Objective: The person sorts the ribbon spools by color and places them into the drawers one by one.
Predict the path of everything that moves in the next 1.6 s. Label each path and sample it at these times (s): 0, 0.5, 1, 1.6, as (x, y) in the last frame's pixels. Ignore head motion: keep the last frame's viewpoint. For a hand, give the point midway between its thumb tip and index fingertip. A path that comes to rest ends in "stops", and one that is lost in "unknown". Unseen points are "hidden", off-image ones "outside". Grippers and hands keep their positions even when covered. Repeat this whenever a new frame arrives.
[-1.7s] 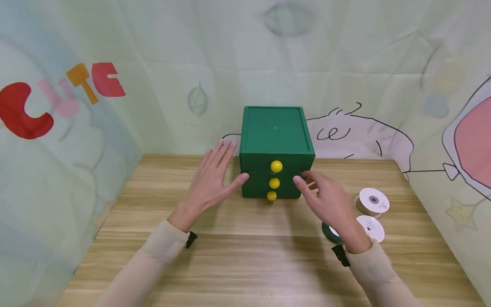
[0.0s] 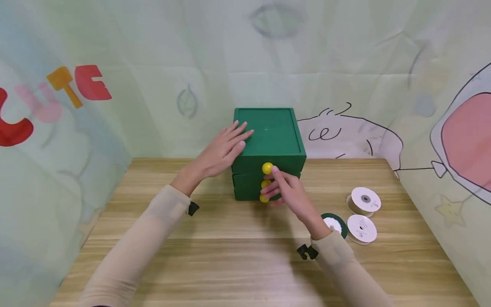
left hand: (241, 137) (251, 135) (253, 136) (253, 140)

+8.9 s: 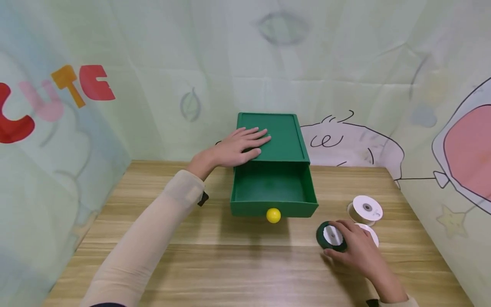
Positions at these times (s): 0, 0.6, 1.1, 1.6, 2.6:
dark green ribbon spool: (332, 236) (332, 236) (331, 236) (336, 239) (350, 208)
right hand: (315, 235) (315, 234) (315, 232) (321, 234) (332, 206)

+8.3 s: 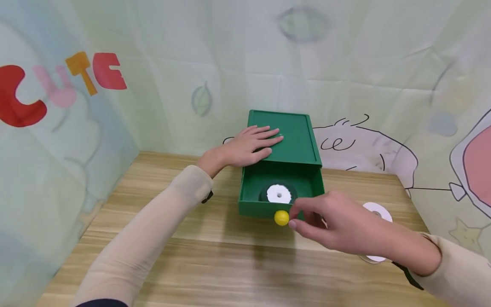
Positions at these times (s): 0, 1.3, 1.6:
right hand: (282, 224) (278, 226) (272, 225)

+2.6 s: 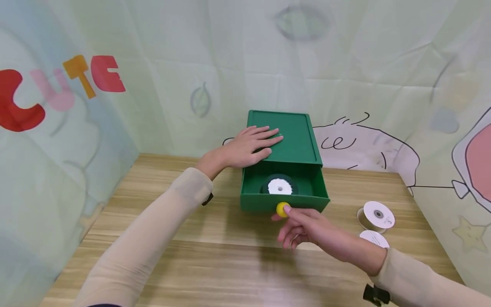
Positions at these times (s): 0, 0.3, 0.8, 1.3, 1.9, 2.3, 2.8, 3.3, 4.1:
top green drawer with yellow knob: (284, 200) (285, 195) (282, 187) (283, 180) (282, 173) stops
right hand: (268, 213) (269, 207) (267, 199) (267, 189) (267, 181) (267, 178) (267, 177) (267, 177) (278, 182)

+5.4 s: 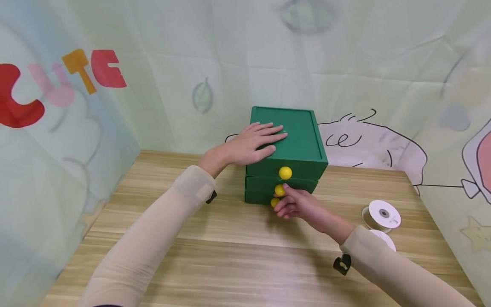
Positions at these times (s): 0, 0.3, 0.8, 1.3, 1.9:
middle green drawer with yellow knob: (281, 186) (281, 186) (281, 186) (281, 190) (281, 197)
right hand: (269, 194) (267, 193) (267, 194) (267, 199) (267, 207)

